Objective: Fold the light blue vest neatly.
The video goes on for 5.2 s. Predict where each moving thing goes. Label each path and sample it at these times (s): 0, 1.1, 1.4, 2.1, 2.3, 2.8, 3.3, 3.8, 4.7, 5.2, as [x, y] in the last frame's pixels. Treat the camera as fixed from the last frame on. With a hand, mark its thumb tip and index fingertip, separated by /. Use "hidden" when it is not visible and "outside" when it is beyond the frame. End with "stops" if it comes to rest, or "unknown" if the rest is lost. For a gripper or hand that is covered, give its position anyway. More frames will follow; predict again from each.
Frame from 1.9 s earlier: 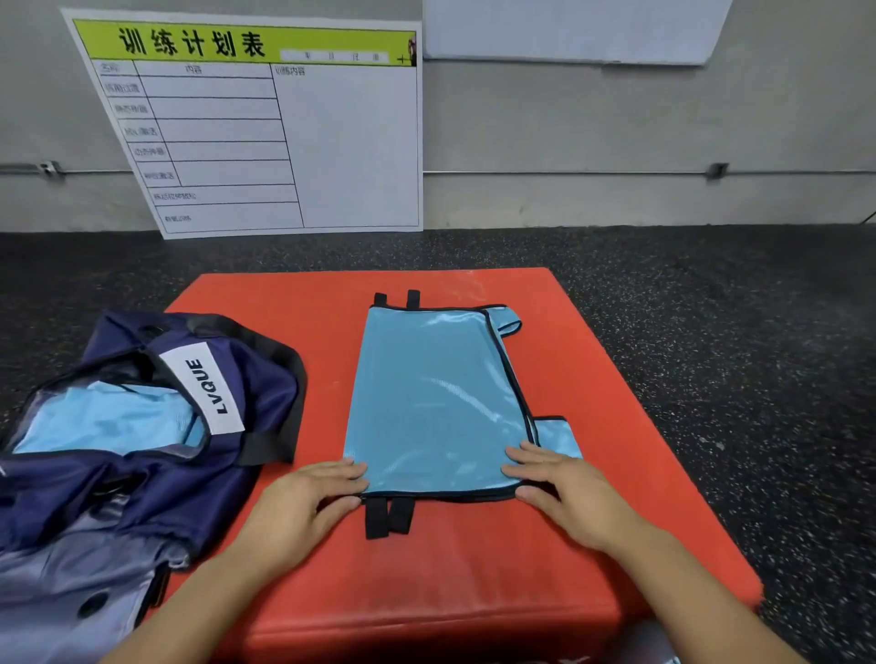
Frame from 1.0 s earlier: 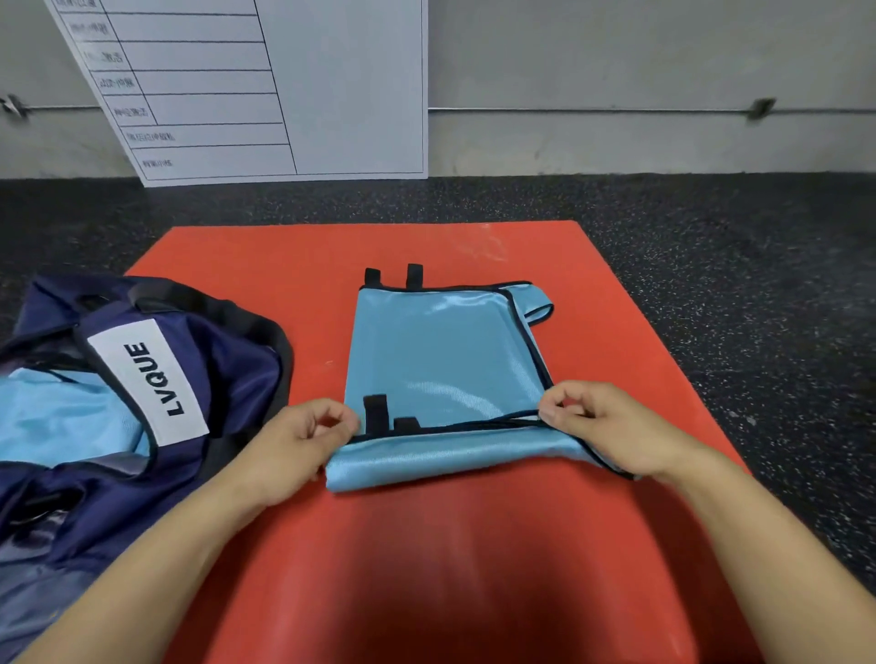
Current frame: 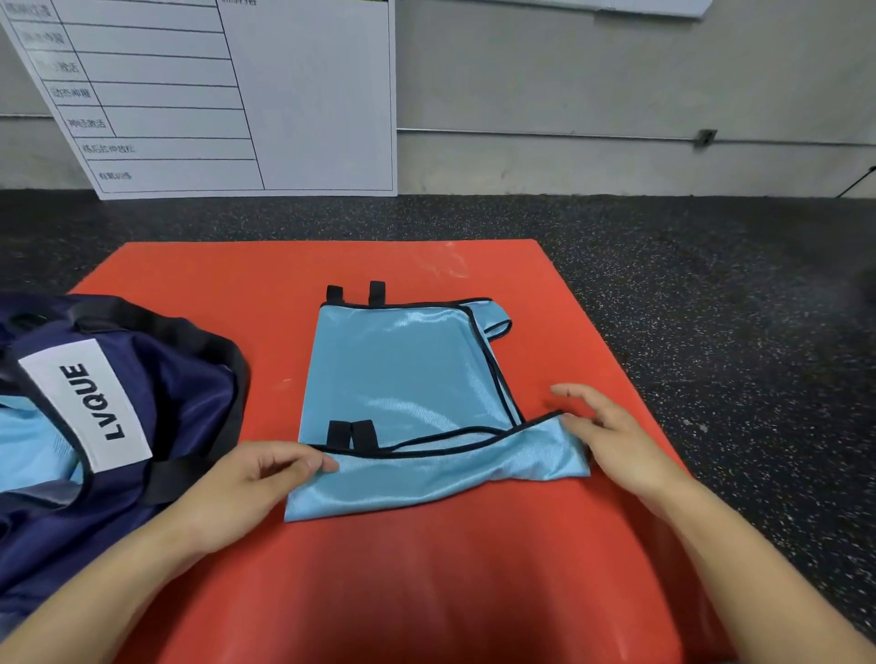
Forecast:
light blue vest with black trim: [415, 411] [411, 408] [413, 402] [412, 457] [408, 491] [418, 474] [414, 451] [415, 444] stops
left hand: [318, 460]/[343, 464] [336, 469]/[349, 465] [319, 460]/[334, 423] [294, 520]/[316, 469] [279, 567]/[304, 507] [305, 488]/[324, 444] [315, 424]/[332, 386] [319, 408]/[328, 364] [381, 441]/[376, 407] [371, 426]/[354, 388]
right hand: [560, 419]/[543, 391] [527, 443]/[504, 431] [528, 441]/[507, 412] [528, 517]/[498, 466] [538, 559]/[503, 501] [519, 488]/[496, 444] [510, 421]/[487, 389] [501, 402]/[482, 373] [393, 421]/[394, 384] [434, 399]/[447, 359]

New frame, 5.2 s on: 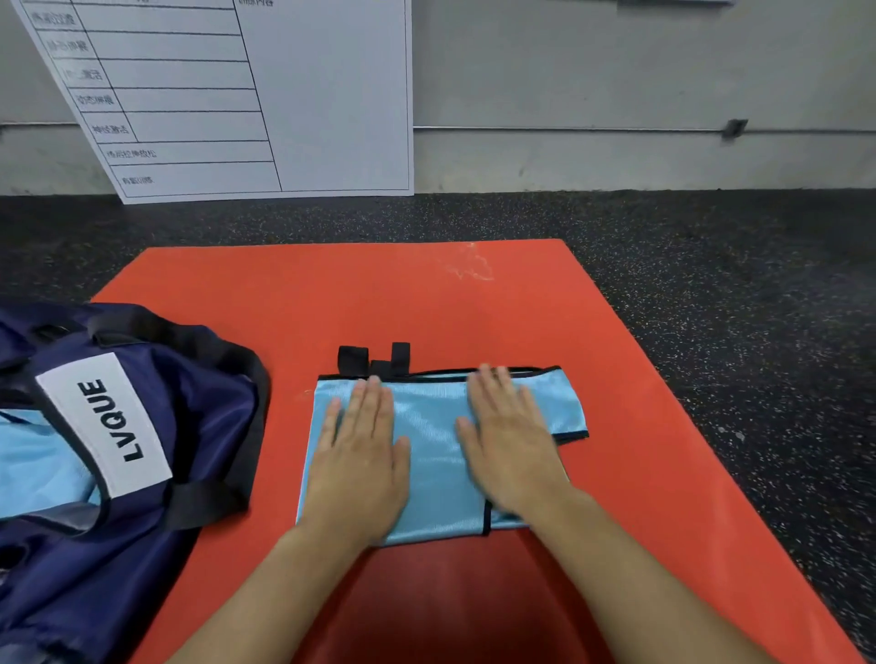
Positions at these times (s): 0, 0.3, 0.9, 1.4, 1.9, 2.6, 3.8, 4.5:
light blue vest with black trim: [438, 455] [439, 456] [434, 455] [437, 449] [464, 427] [453, 428] [503, 414] [500, 446]
left hand: [398, 441]/[379, 399] [398, 445]/[371, 390] [389, 439]/[355, 390] [378, 445]/[354, 415] [387, 446]/[386, 402] [344, 455]/[354, 432] [405, 473]/[408, 424] [455, 472]/[453, 423]
right hand: [464, 412]/[476, 368] [481, 410]/[484, 371] [473, 411]/[470, 375] [442, 407]/[432, 377] [484, 384]/[484, 363] [458, 393]/[454, 364] [551, 387]/[541, 374] [551, 489]/[528, 445]

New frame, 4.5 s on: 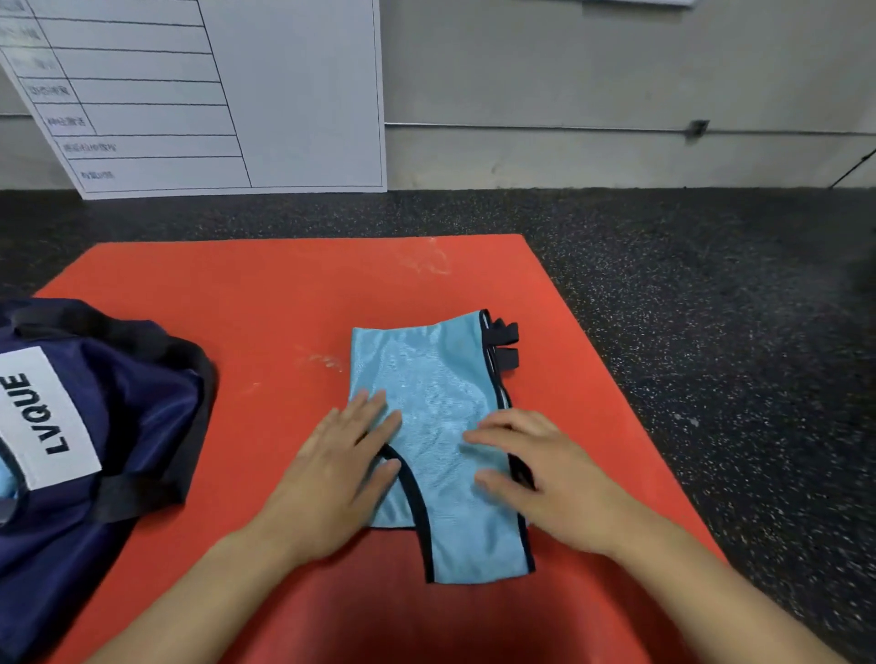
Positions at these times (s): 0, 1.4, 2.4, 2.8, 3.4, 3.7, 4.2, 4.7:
light blue vest with black trim: [438, 435] [424, 430] [419, 431] [418, 459] [416, 457] [413, 452] [411, 452] [403, 443]
left hand: [393, 461]/[397, 415] [339, 433]/[364, 432] [359, 464]/[373, 437] [352, 508]/[373, 475] [336, 472]/[353, 428] [354, 453]/[365, 421] [372, 477]/[398, 436] [387, 499]/[399, 436]
right hand: [481, 475]/[464, 433] [468, 383]/[456, 374] [471, 444]/[437, 390] [491, 479]/[452, 425] [470, 435]/[432, 390] [454, 414]/[432, 388] [449, 411]/[437, 382] [427, 390]/[424, 386]

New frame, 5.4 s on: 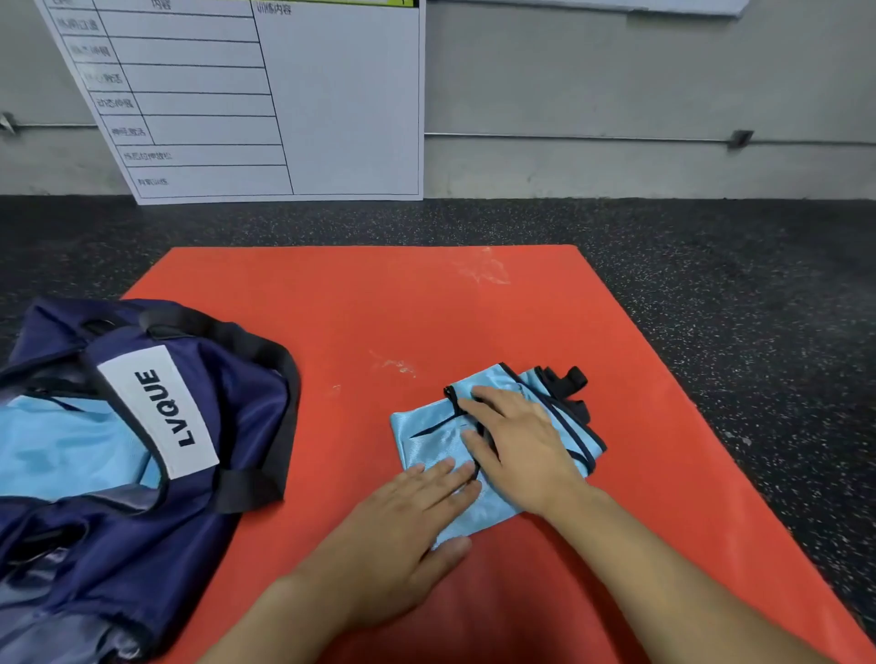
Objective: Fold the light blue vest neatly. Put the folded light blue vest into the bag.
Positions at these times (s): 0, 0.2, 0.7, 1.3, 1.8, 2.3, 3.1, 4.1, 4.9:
light blue vest with black trim: [486, 441] [488, 446] [503, 460] [497, 441] [534, 441] [542, 421] [526, 445] [525, 431] [521, 435]
left hand: [468, 533]/[480, 473] [451, 519]/[466, 465] [450, 523]/[470, 471] [472, 537]/[471, 460] [476, 511]/[472, 446] [461, 475]/[461, 403] [472, 479]/[483, 468] [475, 460]/[501, 431] [460, 447]/[484, 427]
right hand: [468, 430]/[461, 400] [492, 479]/[474, 443] [531, 524]/[523, 480] [514, 501]/[491, 484] [571, 505]/[563, 463] [581, 459]/[584, 475] [589, 461]/[566, 448] [558, 438]/[544, 396] [558, 447]/[546, 407]

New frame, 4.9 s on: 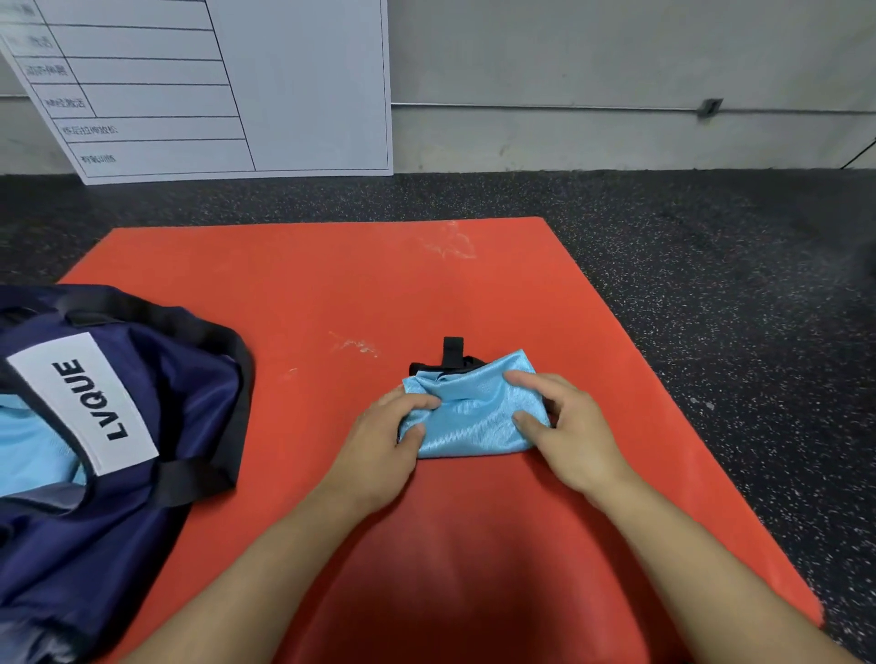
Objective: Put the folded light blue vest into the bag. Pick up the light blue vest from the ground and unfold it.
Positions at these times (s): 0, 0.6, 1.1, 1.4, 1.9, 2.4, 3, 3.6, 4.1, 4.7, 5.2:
light blue vest with black trim: [474, 411] [345, 436] outside outside outside outside outside outside hidden hidden hidden
left hand: [418, 425]/[441, 404] [313, 451]/[324, 402] outside outside outside outside outside outside/[630, 505] outside outside outside
right hand: [517, 421]/[504, 381] [437, 423]/[423, 362] outside outside outside/[4, 431] outside outside outside/[772, 522] outside outside outside

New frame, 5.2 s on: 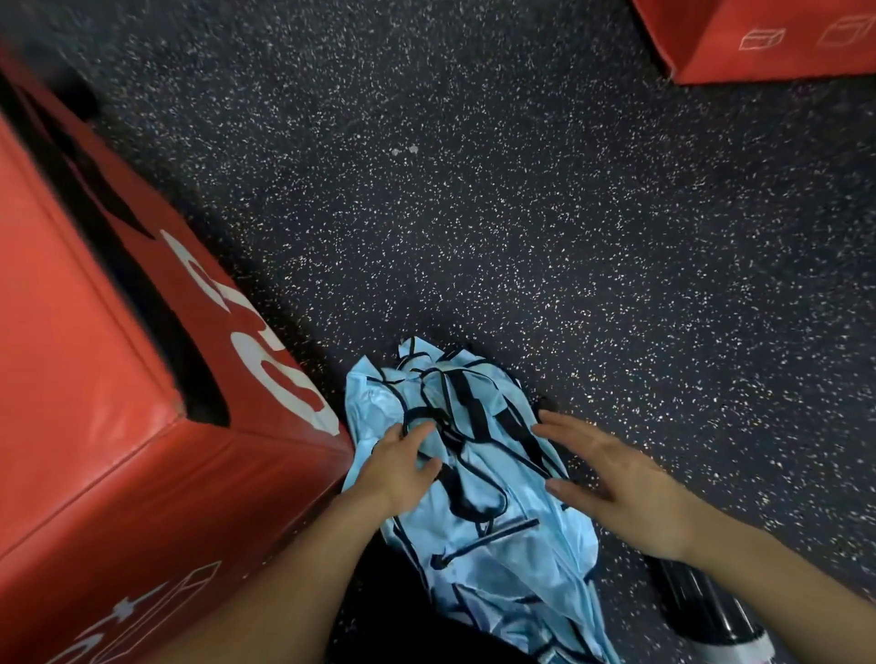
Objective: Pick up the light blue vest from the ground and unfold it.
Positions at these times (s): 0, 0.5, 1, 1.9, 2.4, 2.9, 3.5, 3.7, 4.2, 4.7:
light blue vest with black trim: [476, 486] [477, 480] [470, 448] hidden hidden hidden hidden hidden hidden hidden
left hand: [440, 455]/[434, 417] [441, 418]/[442, 399] [448, 345]/[457, 302] unknown
right hand: [552, 484]/[532, 426] [546, 470]/[524, 418] [566, 471]/[540, 387] unknown

